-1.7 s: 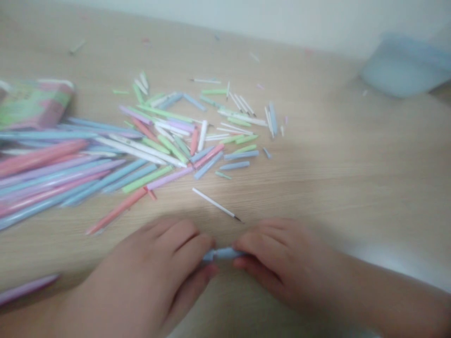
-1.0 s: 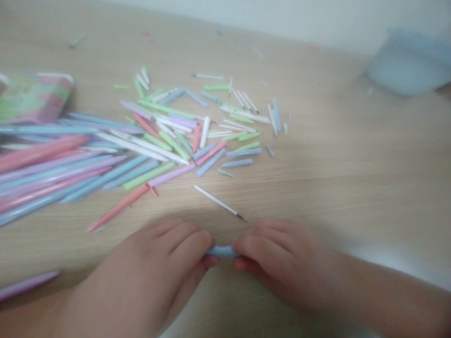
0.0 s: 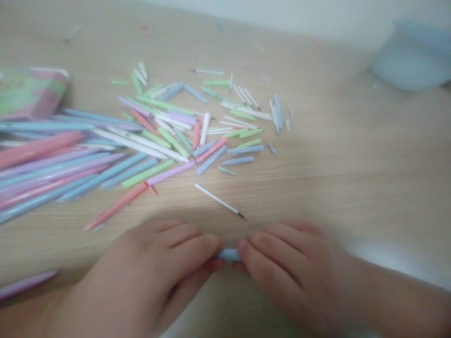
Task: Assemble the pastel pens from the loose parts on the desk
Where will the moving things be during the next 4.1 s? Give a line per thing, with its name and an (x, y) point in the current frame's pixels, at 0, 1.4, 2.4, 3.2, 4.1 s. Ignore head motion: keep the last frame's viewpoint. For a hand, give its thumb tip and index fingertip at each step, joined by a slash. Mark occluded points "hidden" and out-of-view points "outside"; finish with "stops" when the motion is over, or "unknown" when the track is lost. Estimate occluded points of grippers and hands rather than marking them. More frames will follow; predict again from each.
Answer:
light blue pen: (229, 254) (230, 258) (228, 253) (217, 224) (224, 227)
left hand: (211, 261)/(225, 255) (212, 261)/(213, 266) (215, 260)/(211, 267) (165, 188)/(200, 206) (175, 196)/(213, 211)
right hand: (250, 266)/(242, 261) (240, 268)/(259, 272) (246, 262)/(246, 258) (248, 241)/(255, 248) (251, 239)/(257, 249)

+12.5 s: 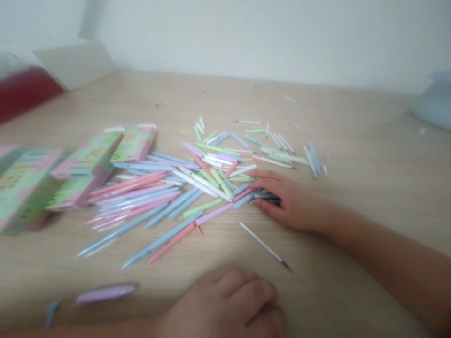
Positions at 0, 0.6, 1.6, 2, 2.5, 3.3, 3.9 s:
blue pen barrel section: (245, 200) (245, 200) (267, 282) (226, 325) hidden hidden hidden
blue pen tube: (285, 196) (285, 196) (285, 196) (285, 196) (285, 196) (274, 203) hidden
left hand: outside/(280, 321) outside/(281, 323) (256, 319)/(250, 284) (252, 303)/(274, 297) (268, 327)/(237, 333) (257, 332)/(245, 333) outside
right hand: (258, 201)/(249, 191) (271, 208)/(259, 187) (276, 282)/(270, 273) (281, 276)/(276, 271) (285, 203)/(276, 198) (269, 208)/(268, 205) (259, 191)/(245, 193)

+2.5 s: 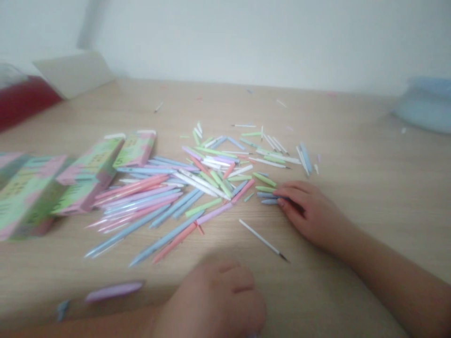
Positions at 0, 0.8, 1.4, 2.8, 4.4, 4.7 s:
white ink refill: (263, 240) (263, 240) (263, 240) (263, 240) (222, 234) (240, 253)
blue tapered pen cap: (270, 202) (270, 202) (270, 202) (270, 202) (251, 218) (262, 252)
blue pen tube: (266, 195) (269, 201) hidden (274, 223) stops
pink pen barrel section: (244, 191) (244, 191) (242, 194) (255, 209) (239, 205) (241, 214)
green tapered pen cap: (264, 179) (264, 179) (264, 179) (264, 179) (249, 204) (247, 198)
left hand: (269, 315)/(240, 322) (259, 323)/(248, 323) outside/(257, 331) (272, 325)/(248, 315) (269, 323)/(248, 320) unknown
right hand: (280, 200)/(272, 196) (266, 205)/(265, 203) (256, 190)/(243, 192) (275, 140)/(273, 134) (239, 232)/(241, 184) (293, 173)/(296, 153)

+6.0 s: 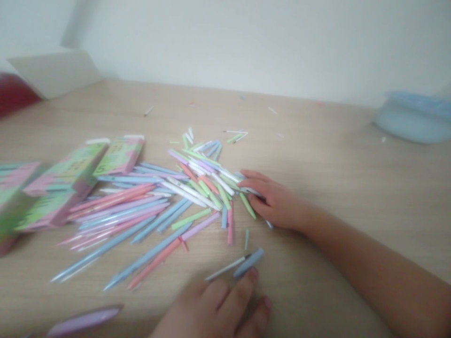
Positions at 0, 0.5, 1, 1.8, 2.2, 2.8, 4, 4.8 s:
blue pen barrel section: hidden hidden hidden hidden hidden hidden (240, 299) (231, 307)
right hand: (251, 196)/(236, 188) (238, 194)/(234, 193) (236, 183)/(234, 188) (214, 176)/(221, 183) (212, 180)/(218, 185) (212, 176)/(221, 180) (254, 288)/(239, 292) unknown

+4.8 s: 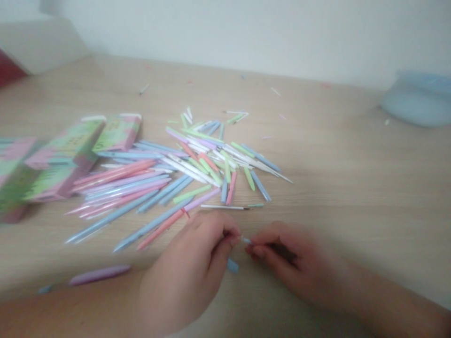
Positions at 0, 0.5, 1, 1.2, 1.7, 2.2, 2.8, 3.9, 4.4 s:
blue pen barrel section: (231, 265) (232, 265) (237, 269) (240, 270) (231, 264) (233, 264) (238, 269) hidden (236, 263)
blue tapered pen cap: hidden hidden (265, 234) (264, 236) (255, 241) (261, 213) stops
small blue pen plunger: hidden (245, 244) (256, 262) (254, 258) (249, 248) (244, 238) (249, 252) (252, 286) (253, 260)
left hand: (226, 236)/(235, 240) (225, 242)/(238, 246) (239, 265)/(264, 259) (233, 259)/(268, 252) (229, 238)/(245, 232) (232, 239)/(246, 224) (242, 254)/(237, 236) (249, 267)/(249, 229) (230, 242)/(241, 228)

